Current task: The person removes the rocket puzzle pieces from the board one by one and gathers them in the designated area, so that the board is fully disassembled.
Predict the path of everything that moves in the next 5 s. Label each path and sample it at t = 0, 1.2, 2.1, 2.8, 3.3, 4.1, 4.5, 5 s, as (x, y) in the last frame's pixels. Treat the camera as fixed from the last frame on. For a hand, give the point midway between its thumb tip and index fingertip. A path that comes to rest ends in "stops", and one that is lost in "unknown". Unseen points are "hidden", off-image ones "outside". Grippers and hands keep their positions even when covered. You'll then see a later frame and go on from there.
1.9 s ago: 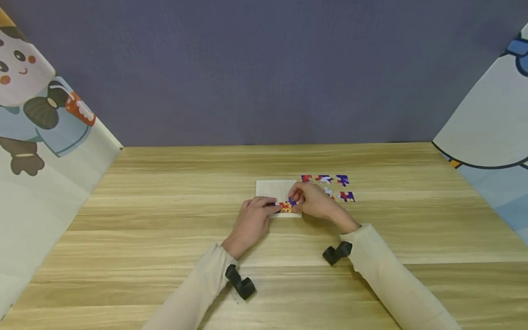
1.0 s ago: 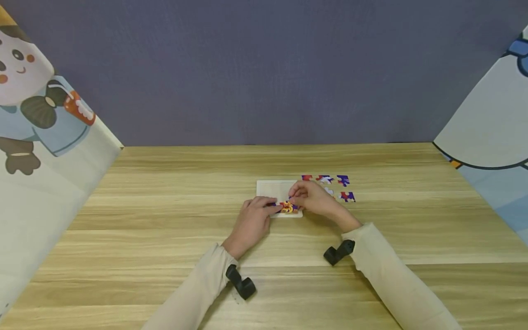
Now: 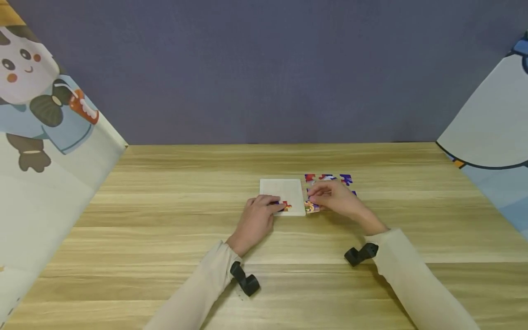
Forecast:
purple and yellow corner puzzle piece: (313, 206) (345, 207) (354, 209) stops
right hand: (313, 200) (349, 202) (356, 204) (355, 205) (356, 208) (357, 207) (354, 205) (337, 201)

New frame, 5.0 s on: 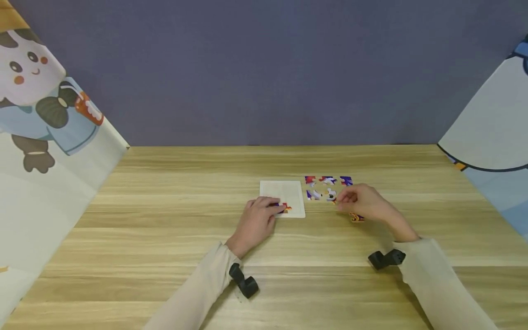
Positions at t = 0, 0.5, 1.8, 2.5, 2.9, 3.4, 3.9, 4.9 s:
left hand: (282, 211) (282, 212) (281, 212) (276, 206) stops
right hand: (341, 207) (322, 205) (286, 210) (287, 209) (287, 209) (284, 209) stops

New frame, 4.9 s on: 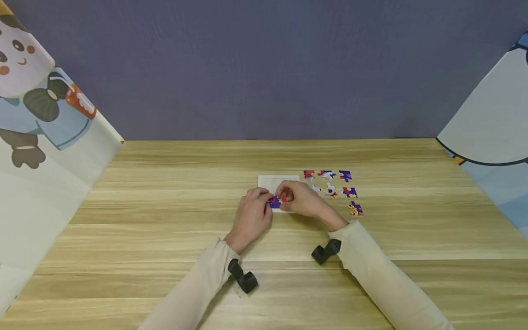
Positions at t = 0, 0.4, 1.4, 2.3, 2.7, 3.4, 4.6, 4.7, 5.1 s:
purple and orange edge puzzle piece: (277, 202) (277, 203) (300, 205) (326, 202) (332, 206) stops
right hand: (281, 204) (283, 200) (307, 202) (333, 198) (338, 200) (338, 204) (339, 211) stops

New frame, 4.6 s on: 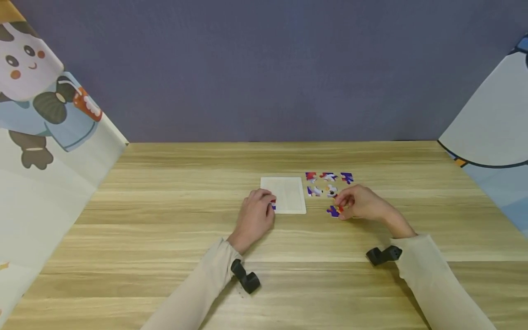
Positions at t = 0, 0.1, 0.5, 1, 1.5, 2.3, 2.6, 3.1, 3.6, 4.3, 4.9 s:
right hand: (341, 213) (341, 213) (340, 212) (335, 206) (317, 203) (288, 203) (281, 203) (276, 205) (275, 206) stops

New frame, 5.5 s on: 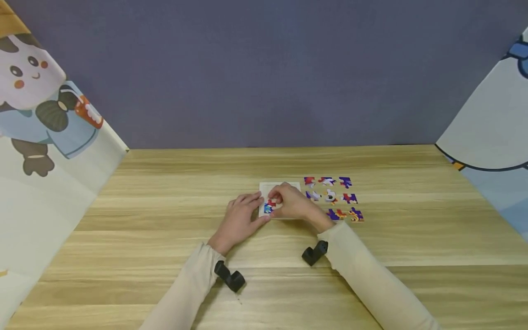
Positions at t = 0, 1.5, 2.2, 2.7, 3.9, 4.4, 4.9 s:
blue and red corner puzzle piece: (269, 207) (269, 207) (270, 207) (283, 208) (314, 208) (314, 213) (315, 213)
right hand: (272, 209) (271, 203) (273, 202) (284, 202) (315, 201) (315, 207) (315, 207)

